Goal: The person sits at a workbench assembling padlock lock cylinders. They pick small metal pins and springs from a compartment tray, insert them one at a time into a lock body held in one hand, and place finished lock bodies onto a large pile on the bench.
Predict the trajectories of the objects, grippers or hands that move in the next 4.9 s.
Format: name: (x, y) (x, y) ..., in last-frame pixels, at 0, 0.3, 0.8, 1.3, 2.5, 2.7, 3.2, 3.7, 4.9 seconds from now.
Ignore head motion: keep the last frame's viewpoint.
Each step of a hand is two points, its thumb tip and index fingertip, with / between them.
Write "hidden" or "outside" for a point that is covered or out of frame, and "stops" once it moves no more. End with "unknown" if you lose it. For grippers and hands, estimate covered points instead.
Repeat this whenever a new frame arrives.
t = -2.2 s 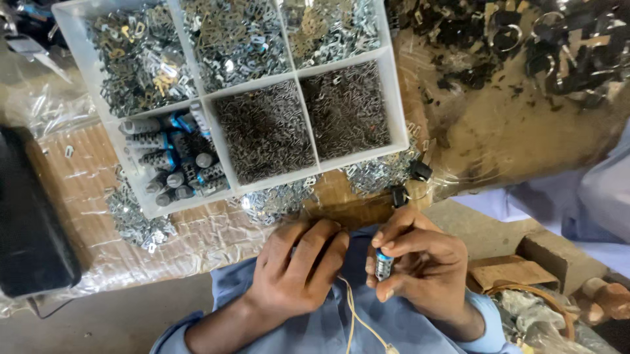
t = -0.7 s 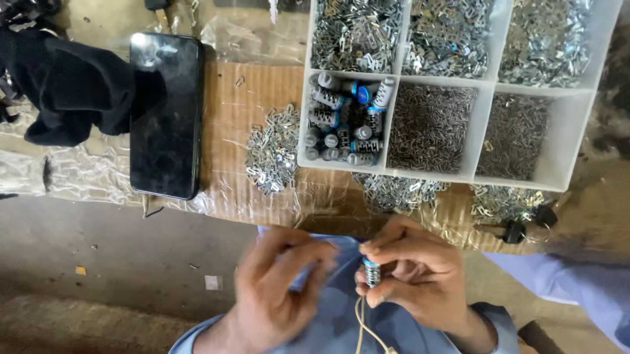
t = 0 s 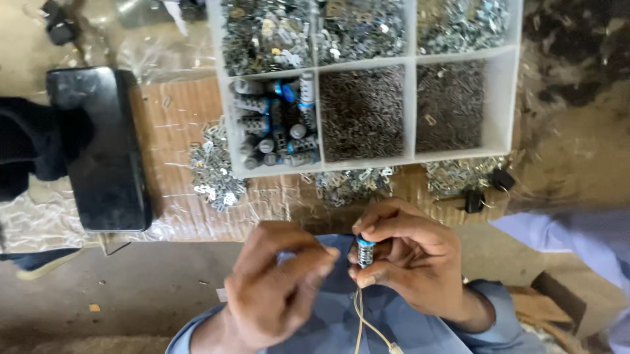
grey lock cylinder with blue cap: (365, 252) (366, 254) (401, 277) (464, 217) hidden hidden hidden hidden hidden
grey lock cylinder with blue cap: hidden hidden hidden hidden hidden hidden (361, 135) (270, 44) (400, 106)
thin metal pick: hidden hidden (386, 316) (358, 221) hidden hidden hidden hidden hidden
left hand: (330, 263)/(326, 257) (365, 273)/(360, 262) (405, 290)/(406, 248) (374, 233)/(366, 200) (275, 125)/(270, 101) (279, 136)/(282, 117) (367, 159)/(377, 136) (315, 97)/(312, 75) (341, 132)/(339, 120)
right hand: (363, 275)/(369, 233) (365, 272)/(371, 237) (410, 307)/(406, 263) (470, 224)/(478, 204) (388, 170)/(394, 152) (337, 117)/(341, 101) (375, 132)/(365, 109) (443, 72)/(424, 67) (408, 105)/(399, 78)

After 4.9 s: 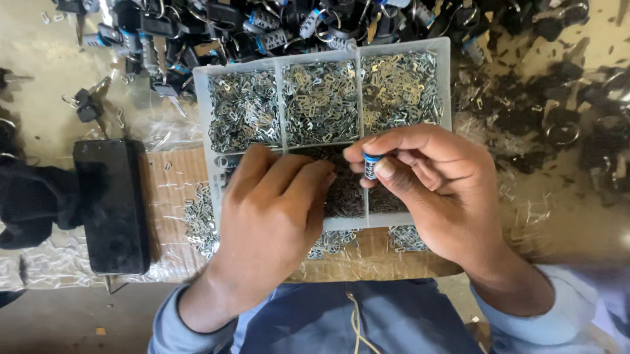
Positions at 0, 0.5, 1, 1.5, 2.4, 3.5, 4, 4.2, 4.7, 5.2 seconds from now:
grey lock cylinder with blue cap: (371, 166) (363, 170) (356, 189) (348, 190) (354, 195) (366, 167) (363, 180) (364, 188) (369, 179) (361, 200)
left hand: (323, 185)/(320, 175) (328, 181)/(325, 173) (336, 197)/(325, 184) (337, 197)/(317, 198) (331, 202)/(310, 193) (331, 186)/(335, 173) (335, 193)/(330, 182) (339, 196)/(324, 187) (328, 186)/(327, 177) (339, 206)/(324, 197)
right hand: (377, 166)/(368, 144) (365, 188)/(367, 147) (361, 200)/(366, 170) (360, 197)/(354, 178) (357, 205)/(361, 177) (367, 186)/(373, 144) (368, 189)/(373, 157) (367, 201)/(372, 170) (372, 195)/(378, 163) (347, 214)/(371, 191)

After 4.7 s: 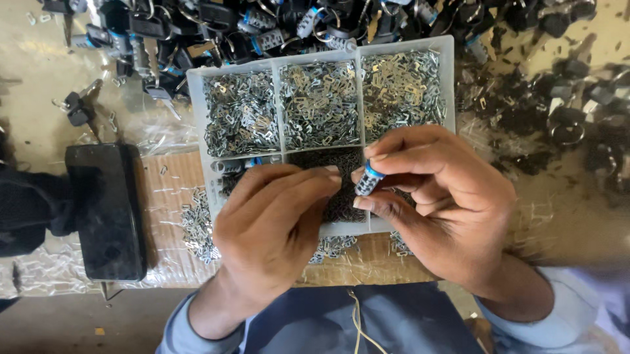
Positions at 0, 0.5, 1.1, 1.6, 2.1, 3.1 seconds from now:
grey lock cylinder with blue cap: (369, 181) (361, 203) (364, 177) (360, 200) (369, 171) hidden
left hand: (327, 188)/(326, 179) (339, 209)/(323, 200) (325, 189)/(327, 174) (337, 211)/(309, 201) (332, 185)/(328, 176) (345, 217)/(330, 199)
right hand: (372, 197)/(379, 165) (347, 217)/(372, 193) (366, 192)/(376, 159) (354, 217)/(371, 188) (366, 188)/(376, 151) (355, 202)/(353, 191)

